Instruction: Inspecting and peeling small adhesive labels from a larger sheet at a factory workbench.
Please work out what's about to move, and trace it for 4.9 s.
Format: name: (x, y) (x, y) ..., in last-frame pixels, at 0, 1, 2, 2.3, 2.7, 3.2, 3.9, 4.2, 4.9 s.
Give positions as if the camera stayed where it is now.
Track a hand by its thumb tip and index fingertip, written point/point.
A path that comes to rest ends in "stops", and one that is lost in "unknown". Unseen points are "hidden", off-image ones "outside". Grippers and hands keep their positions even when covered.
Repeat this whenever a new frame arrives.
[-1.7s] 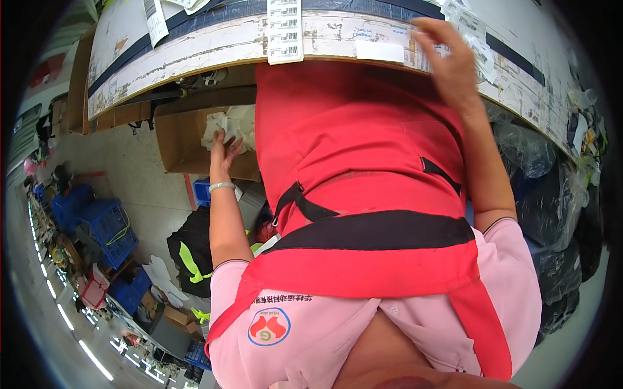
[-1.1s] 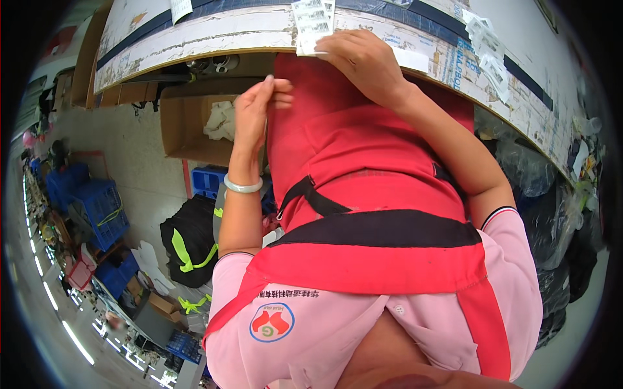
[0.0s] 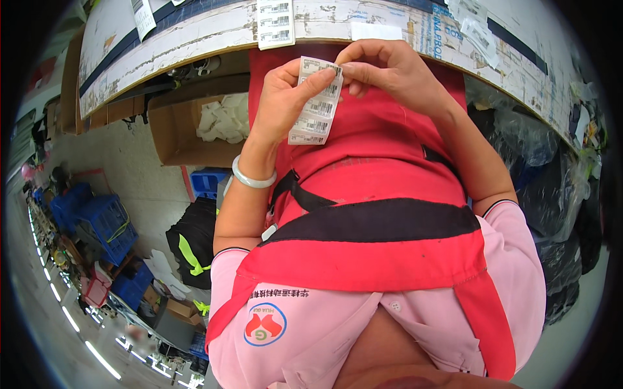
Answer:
barcode label strip: (315, 101) (338, 87) (339, 89) (340, 89) (334, 93) (338, 88) stops
small barcode label: (319, 67) (373, 27) (367, 32) (367, 31) (421, 26) (480, 34) (441, 40) (431, 42) (431, 38)
left hand: (330, 74)/(337, 72) (334, 62)/(343, 63) (335, 65)/(343, 63) (337, 63)/(344, 63) (329, 68)/(336, 68) (331, 61)/(341, 61) (330, 68)/(337, 66) (331, 66)/(339, 66) (335, 66)/(342, 66)
right hand: (347, 68)/(338, 71) (394, 20)/(394, 27) (382, 26)/(385, 32) (381, 26)/(384, 32) (441, 23)/(439, 31) (484, 43)/(495, 43) (457, 48)/(454, 49) (450, 47)/(450, 47) (461, 51)/(455, 45)

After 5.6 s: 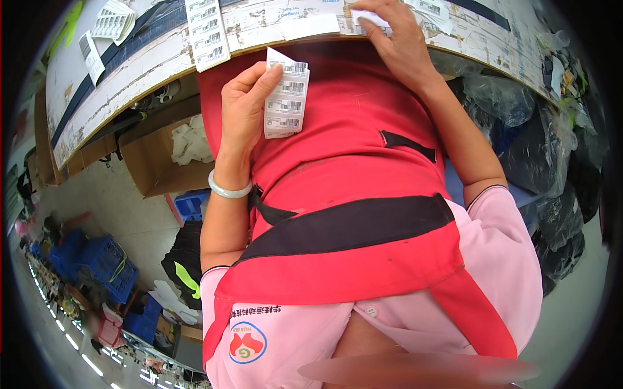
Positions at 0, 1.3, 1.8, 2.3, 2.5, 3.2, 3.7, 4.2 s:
small barcode label: hidden (363, 17) (369, 18) (365, 18) (366, 17) (366, 17) (365, 17) (431, 7)
left hand: (276, 69)/(286, 68) (253, 61)/(274, 69) (268, 62)/(285, 70) stops
right hand: (374, 15)/(365, 8) (379, 30)/(375, 25) (387, 12)/(387, 17) (381, 13)/(382, 17) (379, 12)/(381, 17) (379, 12)/(382, 18) (377, 10)/(379, 15) (444, 5)/(444, 9)

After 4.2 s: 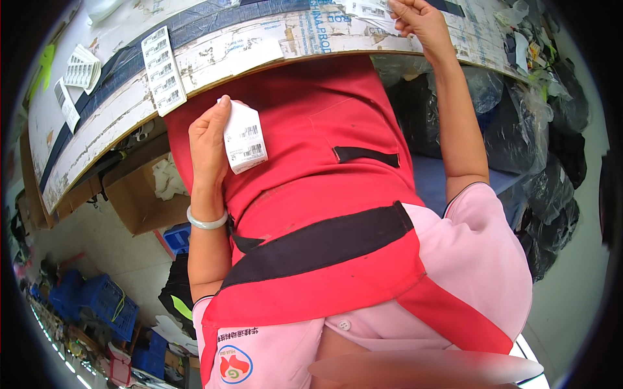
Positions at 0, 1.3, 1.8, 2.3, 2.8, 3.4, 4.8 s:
small barcode label: hidden (237, 122) (241, 96) (245, 71) (250, 47) (250, 57) (372, 13)
left hand: (223, 99)/(243, 106) (251, 124)/(252, 114) (220, 103)/(244, 108) (226, 105)/(248, 108) (225, 105)/(248, 108) (225, 102)/(246, 104) (232, 121)/(240, 107)
right hand: (387, 4)/(388, 9) (254, 108)/(254, 106) (286, 19)/(281, 8) (284, 24)/(276, 11) (268, 34)/(269, 36) (265, 44)/(268, 49) (381, 15)/(388, 15)

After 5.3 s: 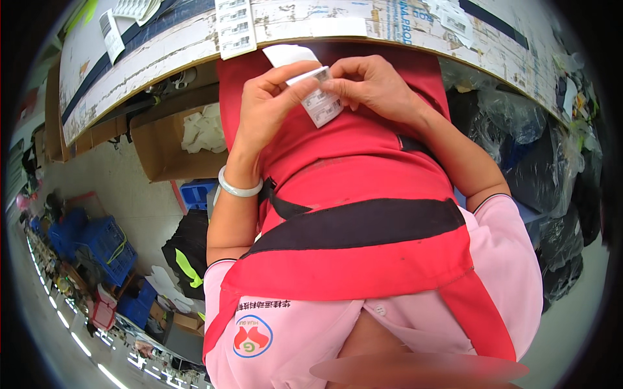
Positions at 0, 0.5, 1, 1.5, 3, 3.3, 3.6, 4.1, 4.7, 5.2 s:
barcode label strip: (310, 86) (310, 98) (309, 98) (312, 99) (309, 79) (311, 86) (307, 93) stops
small barcode label: (311, 81) (328, 41) (328, 26) (328, 27) hidden hidden hidden hidden hidden hidden
small barcode label: hidden (317, 116) (316, 112) (318, 113) (317, 83) (310, 89) (333, 27) (328, 26) (327, 26) (352, 21)
small barcode label: hidden (325, 131) (322, 131) (324, 131) (325, 100) (323, 104) (323, 117) stops
left hand: (310, 83)/(313, 67) (293, 68)/(317, 80) (294, 64)/(315, 79) (299, 66)/(317, 80) (312, 83)/(318, 72) (314, 90)/(319, 83) (294, 70)/(316, 84) (299, 74)/(315, 84) stops
right hand: (326, 90)/(328, 94) (344, 38)/(341, 38) (346, 18)/(348, 24) (344, 18)/(348, 25) (335, 95)/(335, 98) (332, 78)/(330, 75) (352, 18)/(353, 22) (345, 18)/(347, 24) (342, 18)/(345, 25) (373, 12)/(371, 22)

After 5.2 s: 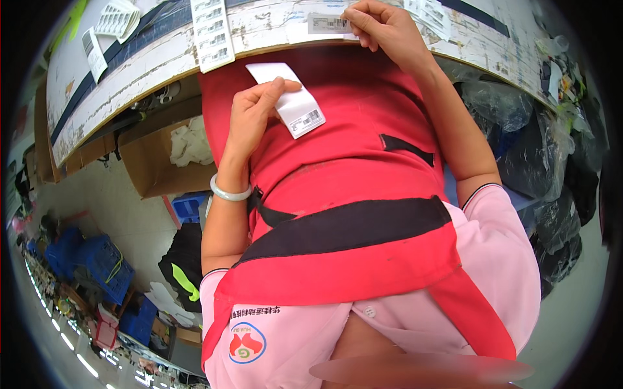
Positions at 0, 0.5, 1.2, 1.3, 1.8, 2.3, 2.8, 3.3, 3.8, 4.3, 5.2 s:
barcode label strip: (291, 98) (290, 97) (282, 85) (285, 84) (282, 92) (283, 94) (284, 95) (287, 93) (256, 105) (186, 152) hidden
barcode label strip: (211, 31) (211, 31) (211, 31) (211, 31) (211, 31) (211, 31) (211, 31) (211, 31) (211, 31) (211, 31) (203, 72)
small barcode label: (329, 23) (420, 10) hidden hidden hidden hidden hidden hidden hidden hidden hidden
small barcode label: (307, 122) (303, 117) (290, 93) (292, 96) (306, 31) (307, 30) (306, 30) (320, 28) (416, 12) hidden hidden
left hand: (279, 81)/(297, 88) (291, 95)/(296, 78) (297, 99)/(299, 90) (298, 101)/(303, 95) (271, 78)/(293, 91) (276, 82)/(294, 92) (277, 83)/(294, 93) (279, 83)/(295, 92) (253, 101)/(259, 89) (193, 152)/(178, 157) (195, 91)/(223, 85)
right hand: (349, 13)/(348, 23) (428, 15)/(435, 14) (311, 83)/(310, 84) (313, 86)/(311, 85) (325, 19)/(327, 27) (323, 21)/(324, 28) (321, 21)/(323, 27) (340, 16)/(340, 26) (422, 12)/(439, 11) (244, 50)/(234, 21) (235, 90)/(225, 88)

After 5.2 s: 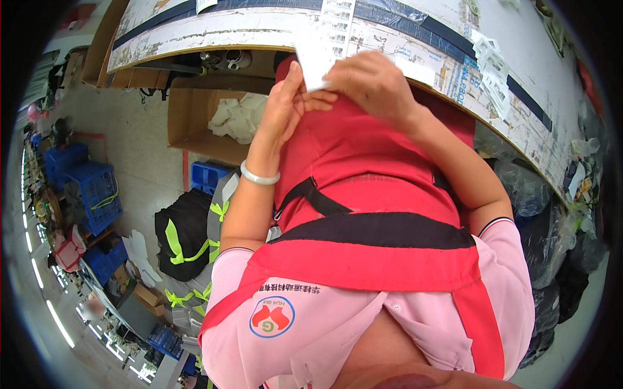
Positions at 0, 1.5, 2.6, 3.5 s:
barcode label strip: (316, 56) (380, 114) (375, 112) (370, 114)
small barcode label: hidden (390, 80) (407, 72) (447, 72)
left hand: (301, 68)/(323, 76) (390, 92)/(391, 91) (374, 89)/(379, 89) (368, 91)/(373, 91)
right hand: (340, 85)/(334, 79) (410, 83)/(404, 83) (421, 70)/(418, 73) (464, 79)/(458, 79)

